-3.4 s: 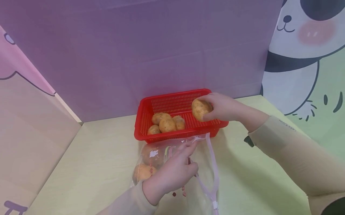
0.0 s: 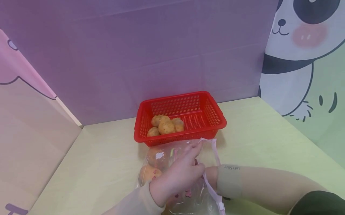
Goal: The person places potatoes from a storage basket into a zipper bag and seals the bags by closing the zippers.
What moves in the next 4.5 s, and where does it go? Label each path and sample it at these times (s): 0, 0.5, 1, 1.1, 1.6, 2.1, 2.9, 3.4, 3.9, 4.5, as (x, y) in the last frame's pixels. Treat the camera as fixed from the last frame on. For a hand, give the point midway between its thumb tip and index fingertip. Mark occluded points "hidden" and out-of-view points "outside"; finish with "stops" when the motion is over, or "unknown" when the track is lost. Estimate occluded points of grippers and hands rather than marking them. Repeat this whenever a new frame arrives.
clear plastic zipper bag: (181, 179) (181, 179) (180, 179) (180, 179) (180, 179) (179, 179) (175, 177) (175, 174) stops
large oval potato: (167, 128) (167, 128) (167, 128) (167, 128) (167, 128) (167, 128) (167, 128) (175, 129) (178, 114) (217, 138)
left hand: (199, 152) (198, 152) (197, 152) (197, 152) (196, 152) (194, 154) (192, 153) (194, 154) (194, 153) (192, 147)

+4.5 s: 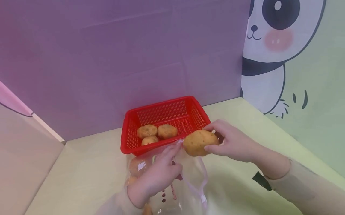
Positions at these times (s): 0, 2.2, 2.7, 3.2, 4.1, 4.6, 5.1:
large oval potato: (201, 143) hidden hidden (153, 173) stops
left hand: (179, 153) (188, 158) (187, 156) (186, 156) stops

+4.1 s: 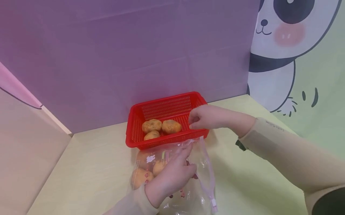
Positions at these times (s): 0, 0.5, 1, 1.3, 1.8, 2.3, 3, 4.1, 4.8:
oval potato: (171, 127) (171, 127) (171, 127) (170, 125) (172, 123) (174, 113) (204, 137) hidden hidden
right hand: (186, 129) (171, 123) unknown

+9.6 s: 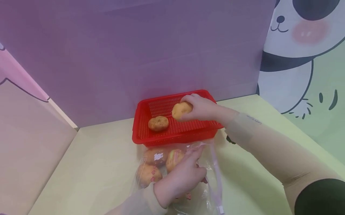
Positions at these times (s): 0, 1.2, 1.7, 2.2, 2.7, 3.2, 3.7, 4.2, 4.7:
smooth yellow potato: (182, 112) (219, 168) (208, 179) (202, 193) (201, 198) (201, 195) (201, 192) stops
left hand: (199, 156) (199, 151) (200, 149) (204, 150) (204, 153) (202, 155) stops
right hand: (175, 112) (211, 164) (203, 174) (195, 183) (197, 186) (202, 187) (205, 166) (197, 141) (172, 120)

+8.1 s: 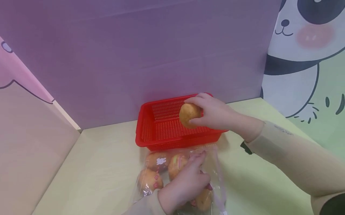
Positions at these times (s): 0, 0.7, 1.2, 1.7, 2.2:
round blemished potato: (190, 115) (224, 154) (214, 163) (207, 159) (204, 159)
right hand: (183, 115) (218, 146) (207, 157) (199, 156) (199, 157)

